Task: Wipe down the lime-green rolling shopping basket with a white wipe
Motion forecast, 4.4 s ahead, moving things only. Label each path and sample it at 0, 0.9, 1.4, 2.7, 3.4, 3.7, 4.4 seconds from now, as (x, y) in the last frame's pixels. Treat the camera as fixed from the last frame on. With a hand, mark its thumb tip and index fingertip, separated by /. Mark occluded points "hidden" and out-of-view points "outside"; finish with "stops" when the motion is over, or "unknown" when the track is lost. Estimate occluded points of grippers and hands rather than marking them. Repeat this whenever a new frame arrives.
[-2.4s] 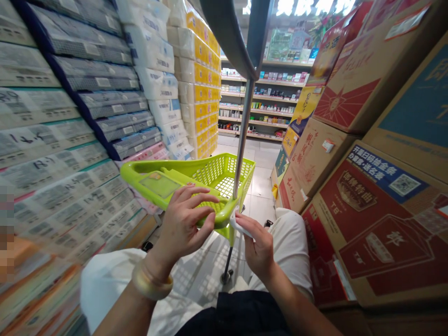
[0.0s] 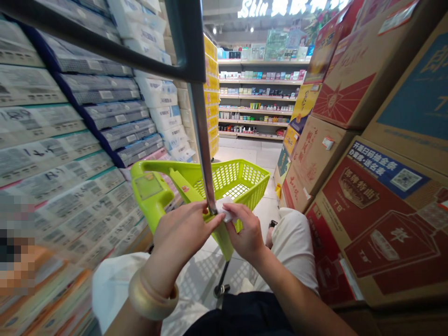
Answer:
lime-green shopping cart: (210, 189) (212, 190) (210, 191) (209, 194) (207, 197) stops
white wipe: (225, 208) (222, 200) (218, 204) (212, 210) (221, 207) (224, 207) (225, 206)
left hand: (220, 213)/(210, 213) (211, 212)/(201, 216) (206, 216)/(195, 218) (198, 221)/(194, 221) (157, 238)/(157, 214) (217, 230)/(219, 205) (213, 233)/(210, 209)
right hand: (228, 219)/(222, 206) (225, 218)/(221, 212) (230, 208)/(215, 204) (223, 218)/(206, 207) (228, 216)/(213, 206) (229, 215)/(214, 206) (233, 216)/(219, 205)

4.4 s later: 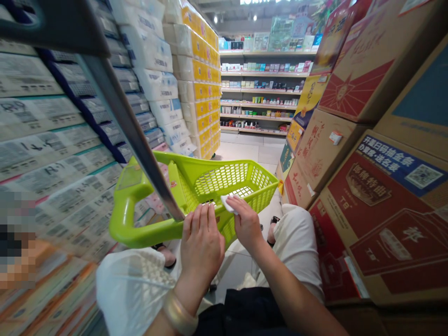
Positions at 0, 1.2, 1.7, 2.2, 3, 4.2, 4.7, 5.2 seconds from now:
lime-green shopping cart: (208, 193) (207, 194) (206, 193) (203, 194) (199, 195) stops
white wipe: (228, 203) (231, 202) (237, 200) (220, 207) (223, 207) (228, 206) (223, 211) (230, 205)
left hand: (216, 229)/(213, 206) (214, 229)/(214, 206) (209, 228)/(211, 208) (200, 223)/(199, 210) (215, 225)/(215, 205) (216, 229)/(216, 208) stops

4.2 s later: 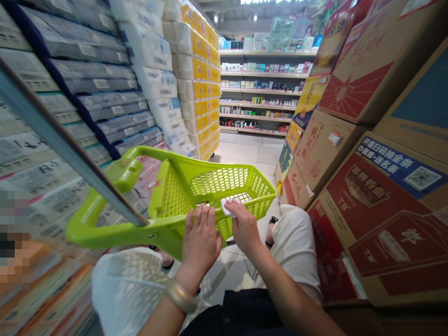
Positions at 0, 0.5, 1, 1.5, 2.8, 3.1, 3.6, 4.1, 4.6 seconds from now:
white wipe: (227, 206) (222, 211) (229, 206) (237, 203) (234, 205) (226, 211) (226, 209) (229, 212) (236, 211)
left hand: (216, 230)/(215, 208) (215, 230)/(215, 209) (215, 231)/(217, 209) (215, 230)/(216, 209) (201, 216)/(195, 200) (219, 225)/(219, 202) (218, 228)/(221, 206) (220, 228)/(222, 207) (222, 231)/(224, 208)
right hand: (236, 216)/(222, 205) (232, 220)/(217, 209) (238, 217)/(223, 207) (242, 213)/(229, 203) (241, 214)/(228, 203) (234, 219)/(220, 208) (235, 218)/(222, 209) (236, 221)/(223, 211) (244, 222)/(231, 211)

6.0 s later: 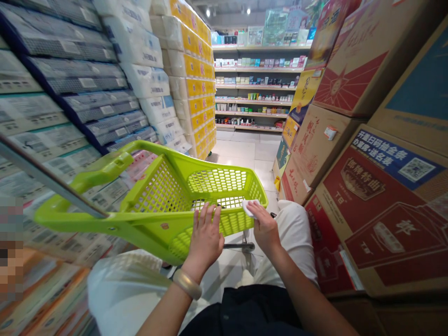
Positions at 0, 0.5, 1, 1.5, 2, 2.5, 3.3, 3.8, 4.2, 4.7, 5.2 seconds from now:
lime-green shopping cart: (185, 199) (184, 199) (183, 199) (185, 200) (184, 202) (184, 201) (186, 197) (186, 197) (186, 194) (187, 195) (194, 189)
white wipe: (249, 207) (231, 211) (232, 209) (246, 207) (251, 207) (253, 207) (237, 207) (230, 209) (255, 210) (257, 212) (259, 207)
left hand: (218, 231)/(220, 208) (217, 233)/(219, 209) (217, 232)/(219, 208) (219, 232)/(221, 209) (220, 234)/(221, 209) (219, 236)/(221, 210) (216, 229)/(219, 207) (213, 227)/(217, 207) (209, 225)/(215, 206) (207, 233)/(207, 209) (207, 220)/(210, 196)
right hand: (257, 217)/(244, 206) (238, 220)/(224, 210) (240, 220)/(226, 209) (253, 218)/(240, 206) (257, 216)/(245, 205) (259, 216)/(247, 205) (247, 218)/(233, 208) (239, 220)/(224, 211) (264, 217)/(252, 209) (265, 220)/(253, 210) (266, 214)/(256, 205)

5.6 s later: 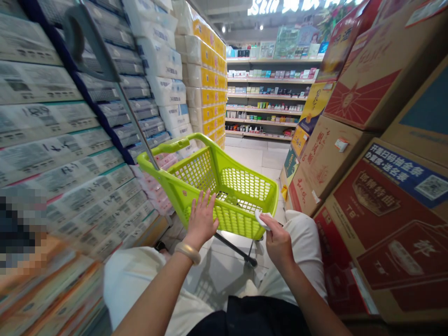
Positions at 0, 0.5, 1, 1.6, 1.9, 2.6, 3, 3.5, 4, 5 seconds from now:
lime-green shopping cart: (213, 187) (220, 191) (223, 192) stops
white wipe: (260, 217) (250, 235) (256, 228) (250, 233) (253, 229) (237, 242) (234, 242) (248, 233) (264, 222) (241, 239)
left hand: (214, 218)/(216, 195) (240, 242)/(237, 221) (230, 241)/(228, 222) (232, 240)/(228, 222) (231, 239)/(229, 222) (231, 240)/(226, 228) (229, 240)/(227, 230) (228, 241)/(225, 231) stops
right hand: (270, 229)/(258, 217) (261, 242)/(247, 235) (264, 240)/(250, 229) (261, 244)/(246, 233) (262, 239)/(248, 229) (249, 248)/(235, 242) (248, 248)/(233, 241) (255, 242)/(241, 234) (269, 234)/(256, 224) (252, 246)/(238, 238)

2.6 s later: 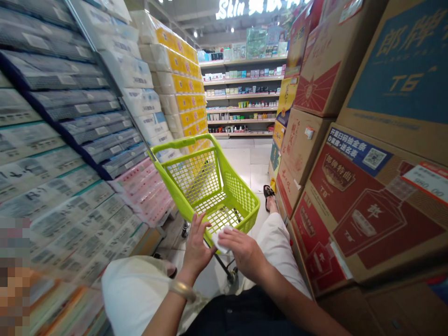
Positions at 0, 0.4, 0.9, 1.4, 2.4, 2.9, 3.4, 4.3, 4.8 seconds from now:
white wipe: (222, 239) (220, 239) (232, 228) (247, 215) (227, 235) (219, 241) (223, 237) (232, 227) (248, 214)
right hand: (235, 243)/(220, 239) (233, 243)/(219, 239) (240, 236)/(226, 231) (252, 226)/(240, 218) (238, 240)/(223, 235) (231, 245)/(215, 242) (234, 241)/(219, 238) (241, 234)/(226, 229) (255, 223)/(241, 216)

